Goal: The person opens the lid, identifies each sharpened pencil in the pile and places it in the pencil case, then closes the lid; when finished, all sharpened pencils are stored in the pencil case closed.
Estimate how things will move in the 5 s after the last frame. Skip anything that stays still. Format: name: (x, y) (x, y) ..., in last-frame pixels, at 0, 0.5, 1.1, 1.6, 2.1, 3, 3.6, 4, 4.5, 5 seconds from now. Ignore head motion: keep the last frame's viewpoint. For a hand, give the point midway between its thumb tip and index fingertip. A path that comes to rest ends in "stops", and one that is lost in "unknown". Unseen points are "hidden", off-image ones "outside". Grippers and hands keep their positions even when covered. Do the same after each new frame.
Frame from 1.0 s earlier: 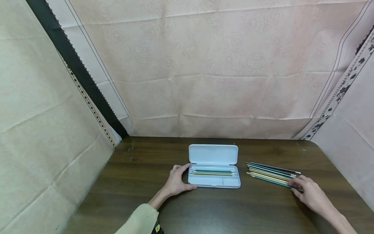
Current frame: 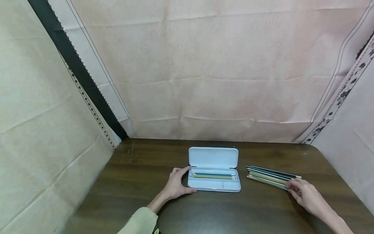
teal sharpened pencil: (272, 184) (259, 179) (239, 175) (227, 173) (220, 174) (214, 173) stops
right hand: (285, 190) (267, 183) (248, 178) (238, 176) (230, 176) (226, 175) (261, 177) (279, 183) (288, 187) (289, 188)

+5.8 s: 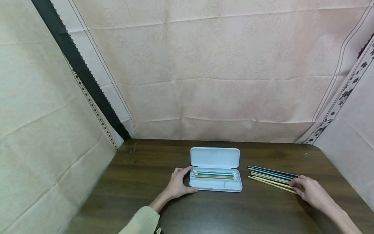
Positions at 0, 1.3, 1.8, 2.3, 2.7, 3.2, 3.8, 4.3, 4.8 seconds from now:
yellow sharpened pencil: (275, 183) (266, 179) (253, 177) (231, 174) (221, 174) (216, 175) stops
right hand: (291, 188) (278, 183) (259, 179) (243, 177) (231, 177) (226, 177) (232, 175) (267, 175) (285, 178)

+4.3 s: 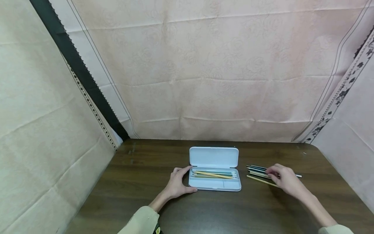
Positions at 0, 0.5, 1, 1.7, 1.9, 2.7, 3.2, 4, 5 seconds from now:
teal sharpened pencil: hidden (272, 174) (272, 174) (272, 174) (272, 174) (272, 174) (272, 174) (272, 174) (262, 173)
right hand: (265, 175) (283, 177) (285, 177) (285, 178) (285, 178) (285, 177) (285, 177) (284, 177) (275, 178)

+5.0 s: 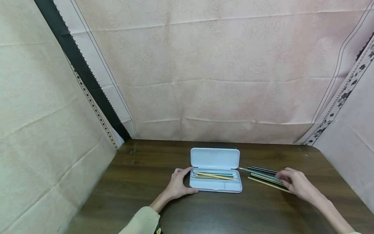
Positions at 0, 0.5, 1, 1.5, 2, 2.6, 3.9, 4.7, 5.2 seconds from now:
teal sharpened pencil: (264, 175) (253, 176) (238, 174) (227, 173) (221, 173) (217, 174) stops
right hand: (277, 180) (265, 179) (249, 178) (239, 176) (233, 176) (229, 176) (242, 158) (238, 153) (238, 157)

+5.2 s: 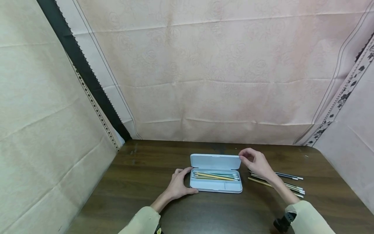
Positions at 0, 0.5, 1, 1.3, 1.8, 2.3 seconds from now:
left hand: (195, 179) (191, 172) (190, 158) (193, 161) (194, 171) (195, 179)
right hand: (239, 157) (239, 161) (238, 163) (238, 165) (237, 174) (236, 182)

